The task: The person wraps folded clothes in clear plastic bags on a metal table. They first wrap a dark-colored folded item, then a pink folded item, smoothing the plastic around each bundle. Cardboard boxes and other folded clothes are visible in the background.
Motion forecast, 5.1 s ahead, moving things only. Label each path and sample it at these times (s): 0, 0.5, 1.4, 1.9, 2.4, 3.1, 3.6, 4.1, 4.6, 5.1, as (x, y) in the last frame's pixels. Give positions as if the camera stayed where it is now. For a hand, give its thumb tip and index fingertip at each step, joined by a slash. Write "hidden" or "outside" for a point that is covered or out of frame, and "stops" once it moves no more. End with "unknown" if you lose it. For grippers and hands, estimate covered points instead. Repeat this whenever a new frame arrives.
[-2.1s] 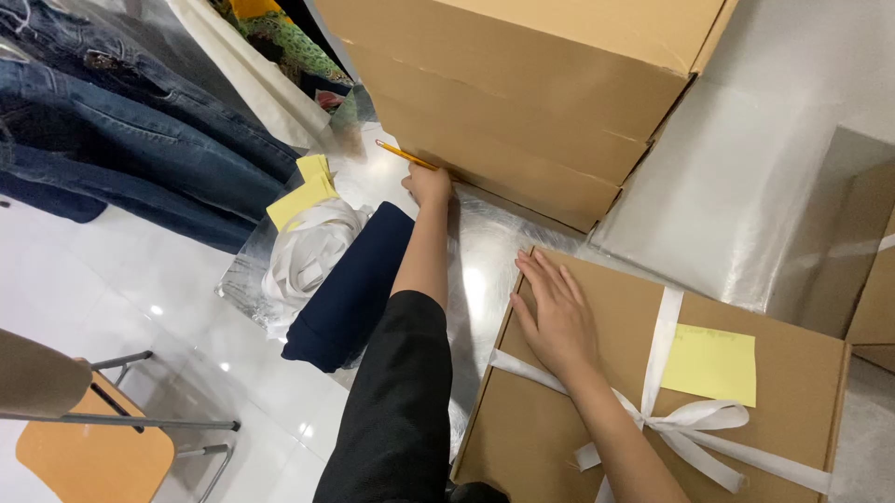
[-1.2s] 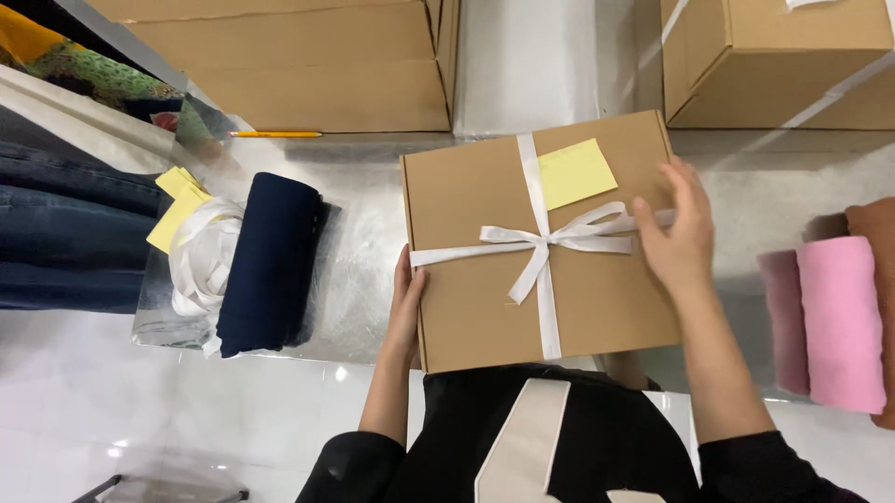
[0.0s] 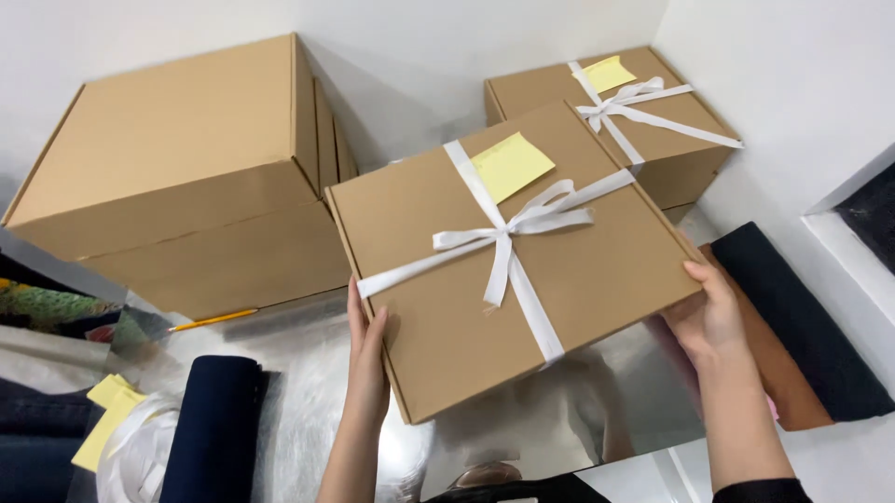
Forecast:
cardboard box with white ribbon and yellow note: (510, 245) (607, 105) (619, 97) (617, 143) stops
clear plastic bag: (417, 211) (417, 211) (417, 211) (417, 211) (417, 211) (417, 211) (416, 211) (443, 275) (462, 307) (471, 327)
left hand: (382, 310)/(352, 278) (480, 150)/(473, 141) (553, 200)/(559, 162) (481, 290)/(466, 255) (461, 317)/(448, 290) (439, 313)/(421, 292) (438, 314)/(420, 293) (404, 306)/(390, 299) (442, 351)/(411, 329) (455, 372)/(449, 383)
right hand: (686, 267)/(671, 234) (759, 126)/(748, 124) (638, 170)/(676, 133) (557, 216)/(584, 185) (531, 183)/(596, 148) (480, 270)/(503, 246) (469, 249)/(477, 248) (509, 301)/(506, 303) (542, 312)/(539, 309) (563, 344)/(569, 313)

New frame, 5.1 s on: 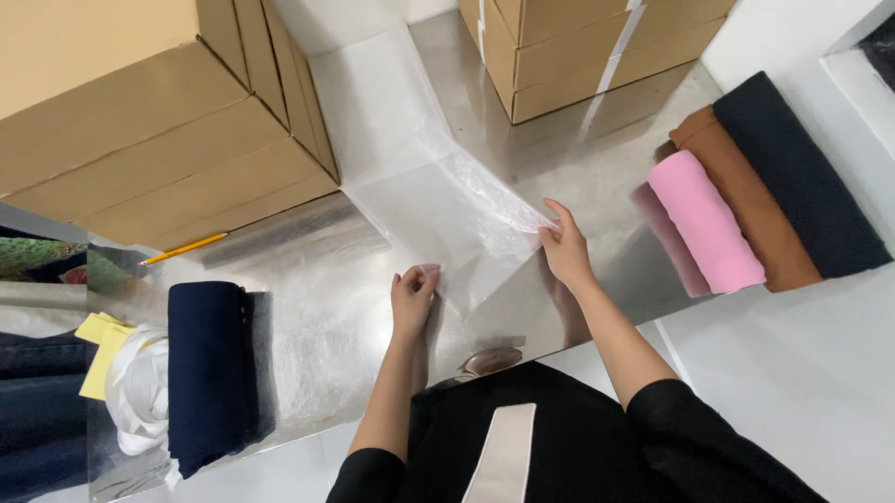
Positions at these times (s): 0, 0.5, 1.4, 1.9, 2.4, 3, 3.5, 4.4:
clear plastic bag: (450, 226) (466, 214) (478, 218) (485, 225) (457, 221) (422, 191) (428, 198) (430, 198)
left hand: (438, 272)/(433, 284) (463, 234)/(452, 247) (476, 246)/(477, 231) (465, 256)/(469, 238) (422, 186)/(418, 178) (416, 165)/(403, 121) (521, 301)/(513, 273) (524, 284)/(517, 273)
right hand: (545, 232)/(551, 199) (570, 236)/(568, 207) (561, 228)/(560, 223) (582, 214)/(573, 214) (536, 211)/(548, 191) (525, 231)/(534, 188) (525, 224)/(533, 193) (552, 264)/(547, 245)

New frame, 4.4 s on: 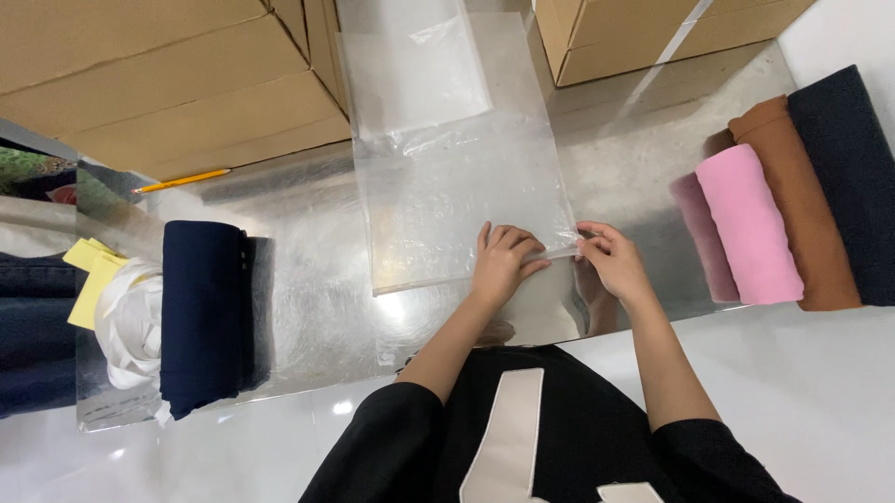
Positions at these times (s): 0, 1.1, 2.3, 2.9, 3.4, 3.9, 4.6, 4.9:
clear plastic bag: (459, 156) (460, 158) (489, 168) (492, 210) (503, 223) (497, 207) (530, 218) (530, 218)
rolled charcoal garment: (850, 189) (850, 189) (850, 189) (850, 189) (850, 189) (848, 182) (794, 181) (676, 235)
left hand: (545, 264)/(539, 250) (423, 259)/(419, 231) (472, 273)/(458, 225) (490, 313)/(481, 263) (486, 322)/(475, 275) (483, 321)/(477, 284) (781, 296)/(729, 250) (852, 257)/(737, 235)
right hand: (579, 247)/(576, 226) (590, 235)/(588, 218) (442, 138)/(434, 58) (452, 163)/(449, 98) (515, 327)/(519, 293) (829, 272)/(885, 244) (881, 274)/outside (782, 340)/(801, 270)

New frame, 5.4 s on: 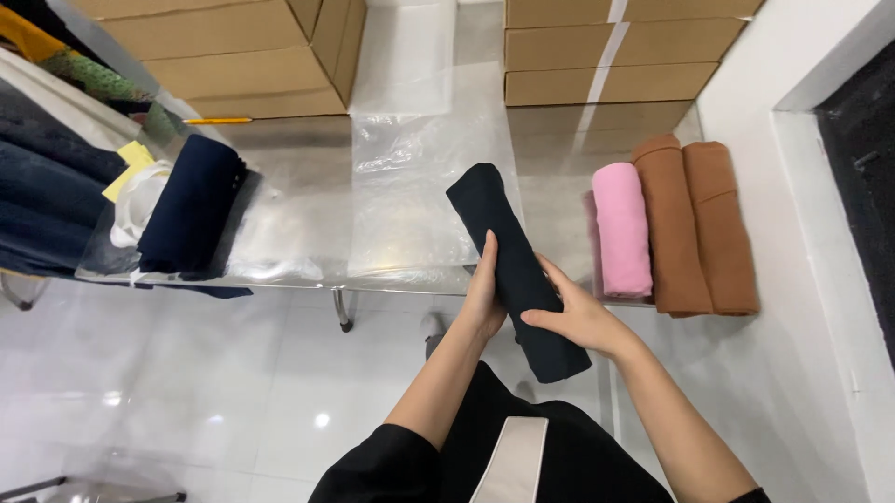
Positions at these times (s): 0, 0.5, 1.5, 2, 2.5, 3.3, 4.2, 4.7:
clear plastic bag: (431, 175) (431, 175) (431, 175) (437, 187) (435, 186) (432, 180) (457, 203) (457, 202)
rolled charcoal garment: (517, 272) (509, 272) (533, 229) (537, 242) (528, 242) (468, 279) (447, 207) (443, 209)
left hand: (498, 214)/(504, 239) (458, 226)/(472, 231) (475, 265)/(450, 262) (407, 279)/(404, 261) (388, 270)/(391, 268) (394, 269)/(411, 229) (407, 286)/(390, 272) (413, 274)/(418, 289)
right hand: (517, 318)/(529, 253) (545, 297)/(529, 265) (542, 225)/(539, 227) (539, 231)/(558, 231) (528, 234)/(562, 228) (471, 249)/(485, 219) (460, 210)/(471, 190) (443, 264)/(431, 228)

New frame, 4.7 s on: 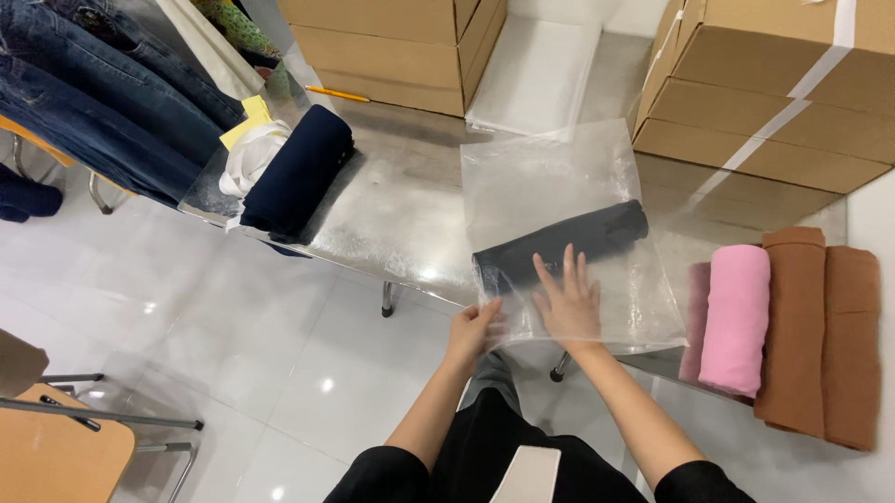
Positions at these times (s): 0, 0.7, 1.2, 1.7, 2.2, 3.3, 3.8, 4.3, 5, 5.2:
clear plastic bag: (562, 235) (555, 242) (532, 248) (524, 240) (516, 240) (513, 262) (510, 261) (508, 259) (506, 254) (510, 248)
rolled charcoal garment: (562, 246) (536, 215) (520, 217) (502, 180) (490, 157) (495, 171) (495, 171) (494, 168) (504, 161) (504, 161)
left hand: (502, 297)/(498, 310) (484, 312)/(479, 323) (478, 289)/(442, 284) (480, 296)/(428, 281) (463, 302)/(424, 291) (429, 311)/(433, 316) (429, 258)/(419, 243) (471, 210)/(456, 186) (462, 229)/(453, 200) (470, 214)/(455, 193)
right hand: (534, 294)/(532, 256) (505, 244)/(512, 212) (508, 266)/(505, 234) (488, 221)/(486, 196) (480, 199)/(478, 176) (599, 351)/(595, 375) (549, 225)/(553, 204) (501, 199)/(504, 178) (483, 216)/(484, 199) (526, 205)/(528, 184)

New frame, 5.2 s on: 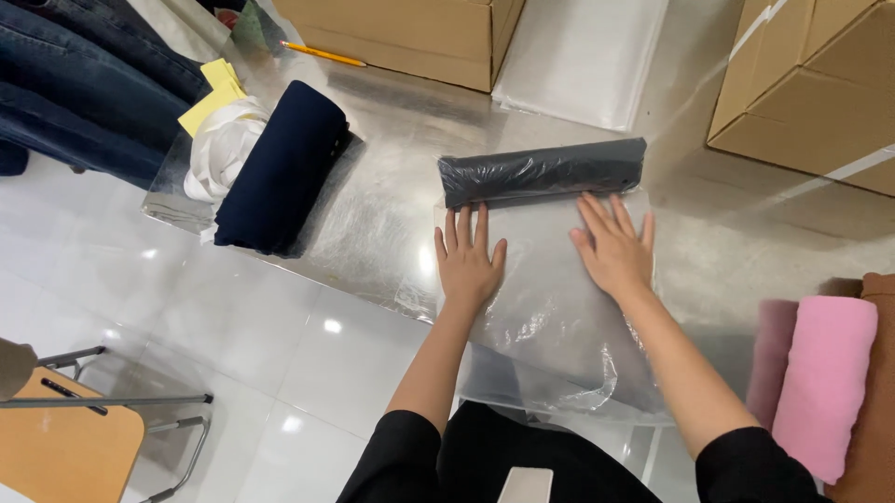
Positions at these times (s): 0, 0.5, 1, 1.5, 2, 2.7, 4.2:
left hand: (503, 242)/(483, 209) (509, 231)/(490, 196) (496, 234)/(478, 203) (479, 257)/(461, 229) (471, 345)/(429, 336) (463, 411)/(461, 410) (441, 400)/(446, 403)
right hand: (575, 232)/(578, 202) (510, 232)/(503, 202) (626, 227)/(643, 200) (540, 325)/(548, 291) (644, 372)/(678, 341) (675, 425)/(681, 434) (667, 421)/(659, 420)

